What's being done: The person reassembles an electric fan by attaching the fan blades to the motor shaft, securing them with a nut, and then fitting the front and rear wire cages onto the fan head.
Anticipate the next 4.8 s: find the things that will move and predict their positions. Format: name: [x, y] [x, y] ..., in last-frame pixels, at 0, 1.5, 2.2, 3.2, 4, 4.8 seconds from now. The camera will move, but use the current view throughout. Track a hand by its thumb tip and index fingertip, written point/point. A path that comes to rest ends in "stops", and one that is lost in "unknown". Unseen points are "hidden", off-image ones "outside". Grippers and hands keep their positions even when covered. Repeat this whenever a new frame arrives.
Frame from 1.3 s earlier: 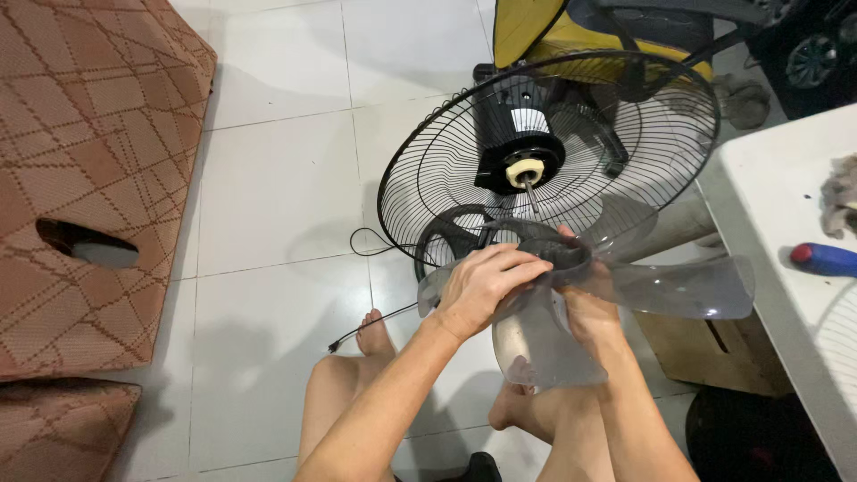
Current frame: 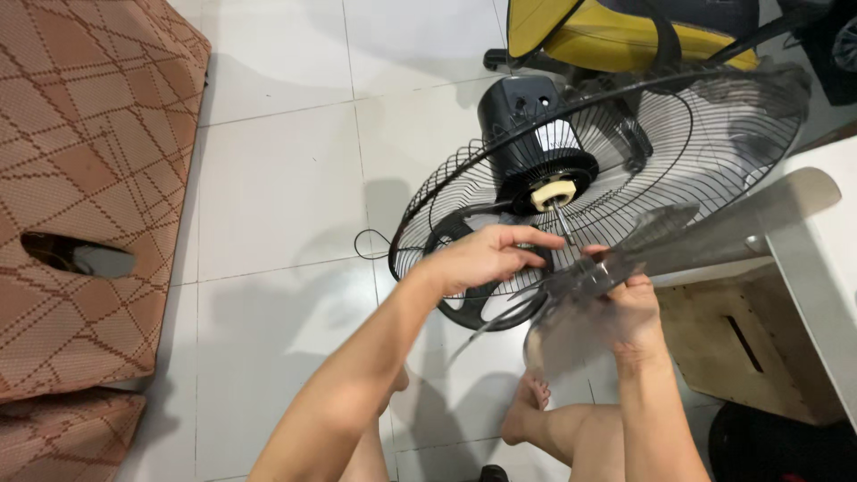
translucent gray fan blade: [585, 278] [590, 252] [584, 253] [578, 240] [550, 231] [561, 222]
black stand fan with rear wire cage: [549, 181] [545, 177] [543, 176] [546, 180] [555, 202] [567, 191]
left hand: [527, 272]/[562, 248] [553, 245]/[566, 238] [561, 241]/[575, 234] [515, 217]/[532, 196] [577, 115]/outside [551, 102]/[579, 77]
right hand: [597, 265]/[590, 246] [593, 248]/[589, 236] [601, 252]/[595, 239] [590, 241]/[586, 237] [574, 245]/[606, 241] [526, 242]/[602, 219]

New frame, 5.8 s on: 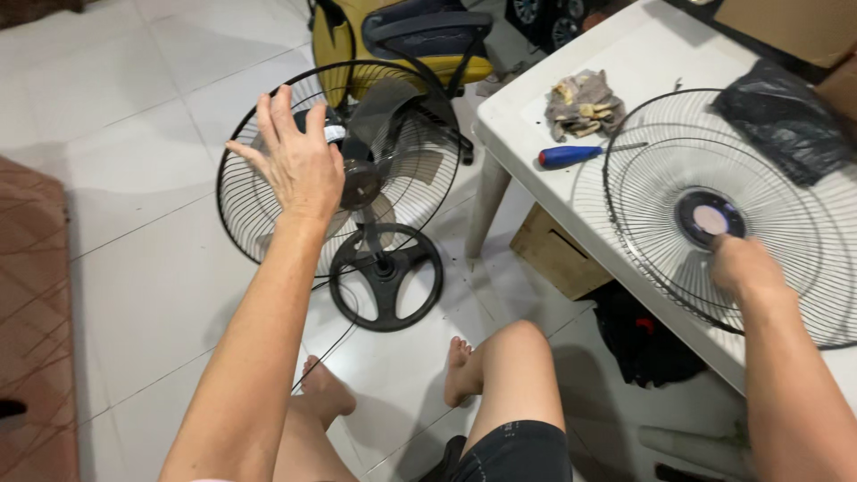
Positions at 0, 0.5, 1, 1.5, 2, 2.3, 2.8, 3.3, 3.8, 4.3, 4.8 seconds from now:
translucent gray fan blade: [356, 183] [371, 190] [358, 181] [340, 168] [333, 167] stops
white plastic blade nut: [623, 248] [528, 223] [389, 205] [376, 192] [370, 192] [362, 186] [373, 192] [362, 187] [361, 188] [369, 190] [362, 187]
black stand fan with rear wire cage: [344, 147] [351, 156] [333, 148] [315, 139] [309, 141] stops
left hand: [328, 150]/[321, 111] [307, 139]/[282, 89] [316, 154]/[260, 96] [290, 134]/[285, 97] [278, 145]/[286, 99] stops
right hand: [722, 262]/[715, 247] [513, 233]/[537, 204] [396, 214]/[409, 199] [391, 208]/[400, 192] [382, 205]/[397, 192] [380, 203]/[389, 186] [393, 191]/[403, 198] [377, 198]/[389, 192] [384, 209]/[398, 182] [395, 180]/[392, 208] [378, 200]/[390, 192]

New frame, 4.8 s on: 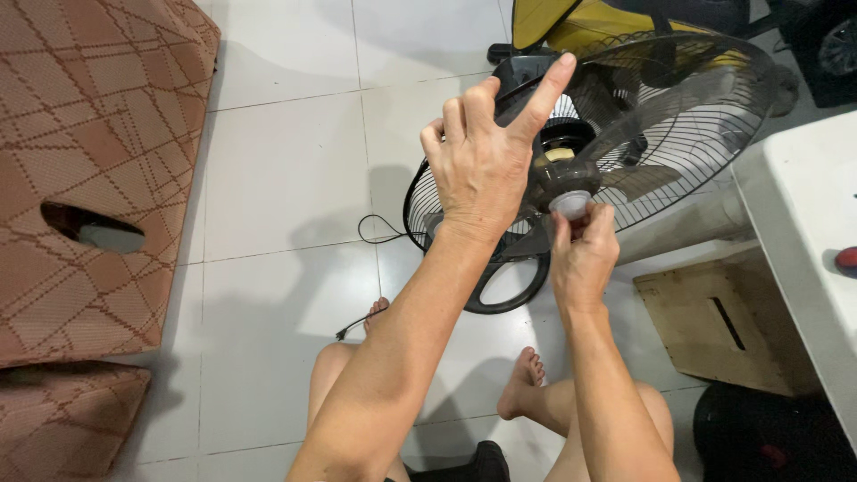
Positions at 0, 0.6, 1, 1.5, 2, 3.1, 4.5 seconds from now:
black stand fan with rear wire cage: [558, 138] [562, 142] [561, 140] [562, 139] [557, 141] [552, 137] [539, 141]
left hand: [490, 117]/[563, 72] [503, 114]/[558, 73] [496, 114]/[555, 75] [486, 118]/[554, 76] [491, 118]/[553, 77] [562, 190]/[546, 144] [560, 181]/[535, 183]
right hand: [561, 212]/[581, 209] [562, 230]/[593, 208] [577, 202]/[568, 225] [558, 216]/[588, 203] [559, 222]/[599, 206] [563, 213]/[575, 209] [574, 211]/[591, 191]

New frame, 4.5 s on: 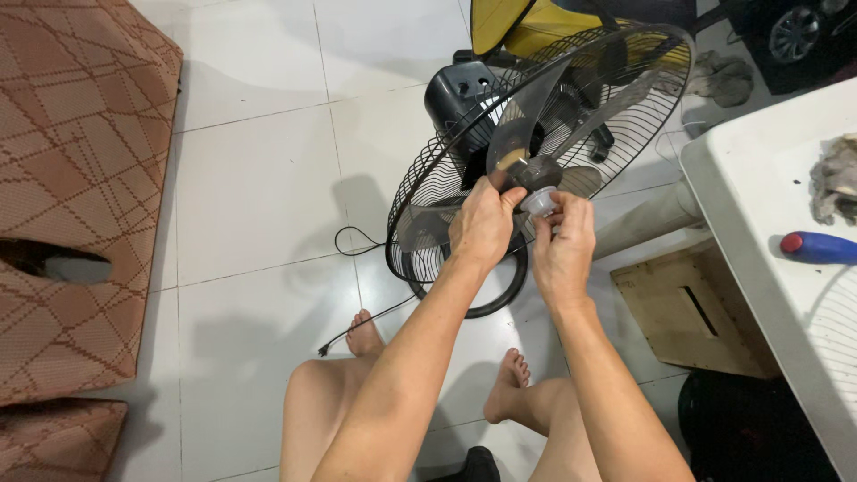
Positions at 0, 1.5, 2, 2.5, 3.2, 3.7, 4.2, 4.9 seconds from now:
left hand: [521, 186]/[499, 189] [526, 188]/[509, 188] [524, 186]/[501, 182] [523, 209]/[500, 183] [523, 206]/[512, 189] [532, 203]/[511, 164] [527, 201]/[512, 181] [524, 200]/[511, 182]
right hand: [537, 216]/[552, 194] [559, 187]/[541, 207] [533, 208]/[551, 190] [560, 199]/[561, 206] [541, 201]/[546, 219] [554, 192]/[543, 212] [557, 203]/[558, 211] [575, 200]/[560, 209]

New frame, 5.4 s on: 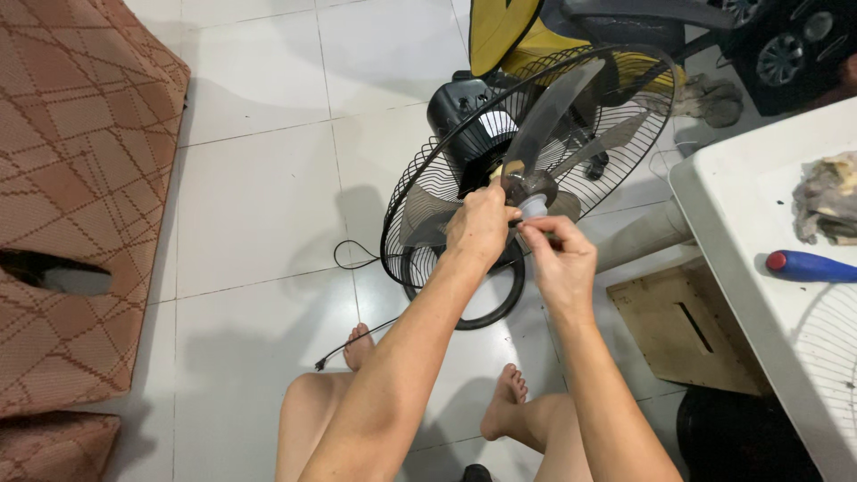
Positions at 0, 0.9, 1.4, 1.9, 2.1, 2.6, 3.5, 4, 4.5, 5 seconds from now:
right hand: [532, 225]/[536, 221] [534, 204]/[543, 211] [554, 201]/[525, 230] [534, 215]/[552, 221] [559, 208]/[533, 241] [526, 215]/[544, 228] [533, 207]/[541, 225] [546, 203]/[532, 230] [528, 213]/[547, 210] [540, 203]/[531, 226]

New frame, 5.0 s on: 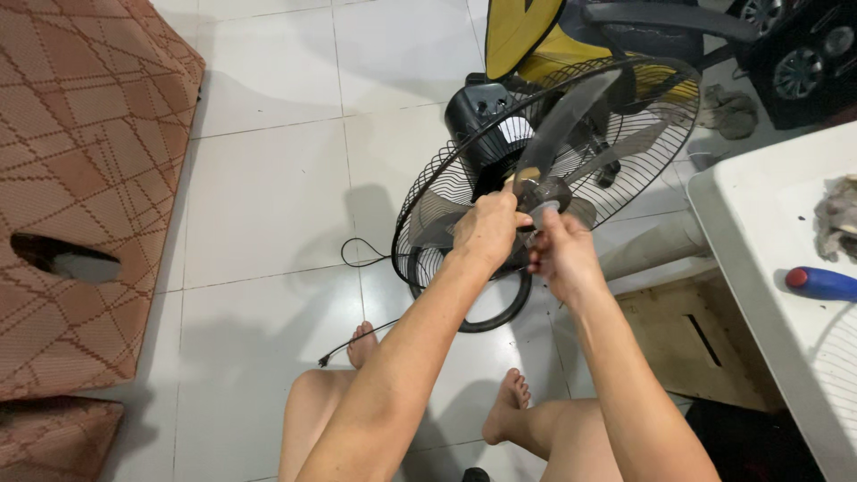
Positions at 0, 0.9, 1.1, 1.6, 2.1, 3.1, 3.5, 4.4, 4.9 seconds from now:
white plastic blade nut: [545, 213] [546, 211] [545, 211] [543, 209] [538, 212] [552, 224] [544, 220] [525, 213] [527, 213]
left hand: [525, 215]/[518, 187] [530, 216]/[516, 193] [529, 215]/[516, 188] [526, 216]/[515, 195] [507, 245]/[491, 216] [543, 188]/[534, 181] [531, 205]/[529, 186] [525, 182]/[516, 139] [503, 213]/[486, 151]
right hand: [553, 207]/[543, 229] [546, 213]/[542, 233] [536, 225]/[559, 223] [539, 213]/[550, 216] [534, 216]/[543, 223] [541, 219]/[537, 243] [543, 211]/[529, 233] [545, 231]/[537, 243] [536, 213]/[531, 228]

